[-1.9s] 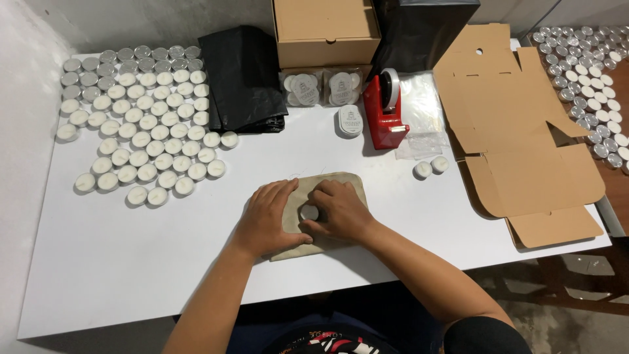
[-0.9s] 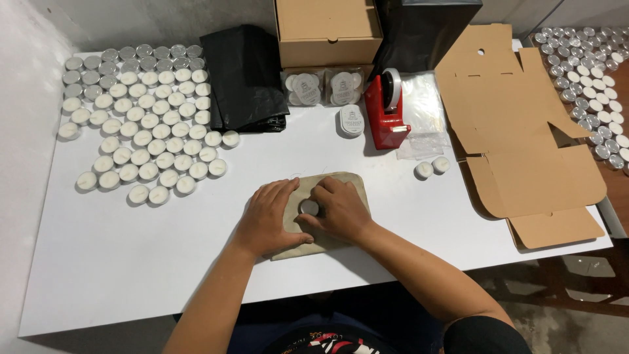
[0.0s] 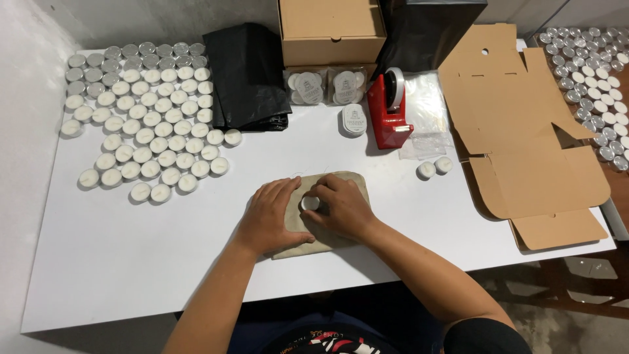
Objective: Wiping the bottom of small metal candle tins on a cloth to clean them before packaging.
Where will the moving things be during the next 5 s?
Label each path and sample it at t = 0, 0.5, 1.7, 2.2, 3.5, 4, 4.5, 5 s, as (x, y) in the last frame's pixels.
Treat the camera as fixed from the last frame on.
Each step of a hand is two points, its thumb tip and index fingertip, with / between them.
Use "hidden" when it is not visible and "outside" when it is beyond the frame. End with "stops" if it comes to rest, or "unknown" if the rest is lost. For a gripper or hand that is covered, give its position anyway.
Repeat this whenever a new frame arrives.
white tealight candle in metal tin: (311, 203) (316, 201) (319, 209) (325, 196) (313, 223) (321, 204) (320, 203) (311, 222)
left hand: (315, 239)/(299, 178) (316, 241)/(298, 178) (318, 251)/(304, 187) stops
right hand: (304, 212)/(307, 194) (312, 210)/(312, 194) (316, 221)/(314, 202) (323, 207)/(322, 190) (313, 235)/(306, 218) (318, 215)/(315, 197) (318, 214)/(316, 195) (311, 234)/(305, 215)

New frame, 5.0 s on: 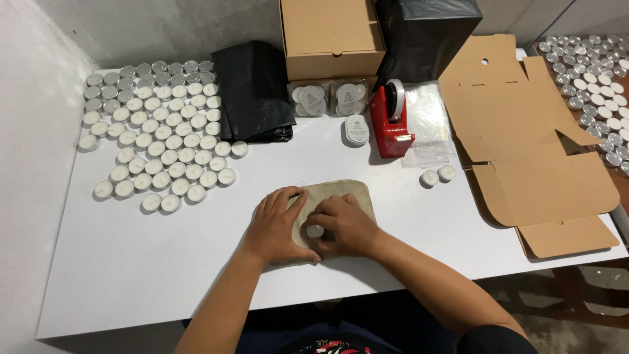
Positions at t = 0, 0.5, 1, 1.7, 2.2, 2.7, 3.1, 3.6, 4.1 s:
white tealight candle in metal tin: (316, 230) (321, 213) (321, 215) (320, 210) (321, 221) (320, 221) (318, 210) (322, 211) (321, 219)
right hand: (315, 242)/(310, 224) (320, 224)/(319, 204) (320, 221)/(317, 202) (319, 210)/(316, 199) (319, 231)/(319, 214) (317, 233)/(320, 214) (318, 216)/(317, 202) (321, 210)/(318, 204) (317, 226)/(318, 211)

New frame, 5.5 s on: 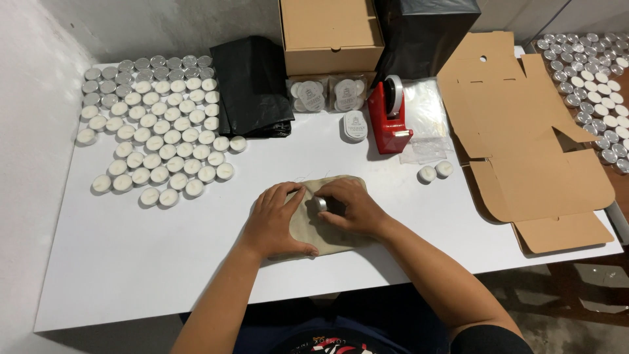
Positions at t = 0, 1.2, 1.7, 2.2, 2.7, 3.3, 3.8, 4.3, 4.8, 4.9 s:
right hand: (320, 215)/(316, 194) (311, 218)/(320, 199) (312, 219)/(323, 200) (311, 221)/(320, 200) (312, 224)/(319, 199) (316, 222)/(316, 205) (312, 222)/(317, 203) (312, 224)/(322, 205) (309, 222)/(322, 205) (309, 228)/(320, 202)

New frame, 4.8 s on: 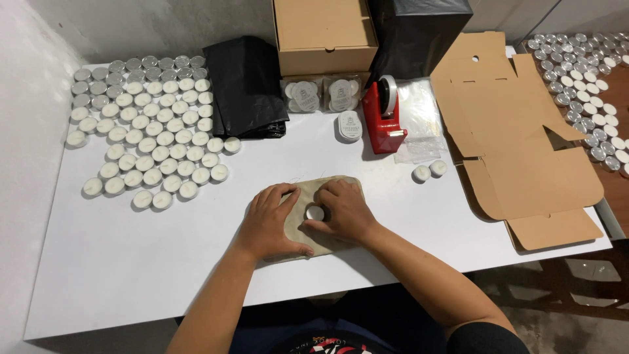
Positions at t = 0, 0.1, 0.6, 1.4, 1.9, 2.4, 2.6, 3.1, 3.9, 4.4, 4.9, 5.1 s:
white tealight candle in metal tin: (314, 212) (315, 213) (317, 213) (445, 184) stops
white tealight candle in metal tin: (218, 173) (218, 173) (218, 173) (218, 173) (218, 173) (223, 180) (235, 184) (312, 218) stops
left hand: (316, 254)/(299, 193) (317, 254)/(300, 193) (316, 253)/(299, 191) (318, 255)/(300, 193) (269, 202)/(263, 180) (233, 190)/(226, 183) (240, 190)/(236, 181) (317, 244)/(305, 191) (317, 245)/(301, 187) stops
right hand: (305, 223)/(317, 206) (305, 229)/(316, 203) (310, 224)/(318, 206) (440, 190)/(458, 175) (317, 226)/(316, 204) (319, 224)/(319, 201) (318, 224)/(318, 200) (329, 224)/(322, 198) (311, 227)/(308, 211) (309, 227)/(310, 211) (306, 229)/(309, 210) (297, 229)/(311, 208)

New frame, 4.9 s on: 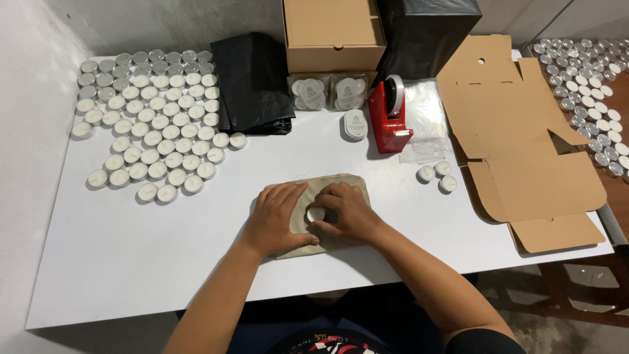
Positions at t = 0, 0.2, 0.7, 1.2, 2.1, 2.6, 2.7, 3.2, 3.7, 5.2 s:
right hand: (311, 225)/(315, 207) (303, 225)/(316, 205) (303, 224)/(317, 205) (306, 225)/(312, 202) (304, 221)/(315, 203) (305, 221)/(313, 202) (302, 227)/(307, 196) (301, 228)/(308, 197) (306, 224)/(307, 195) (305, 217)/(311, 201)

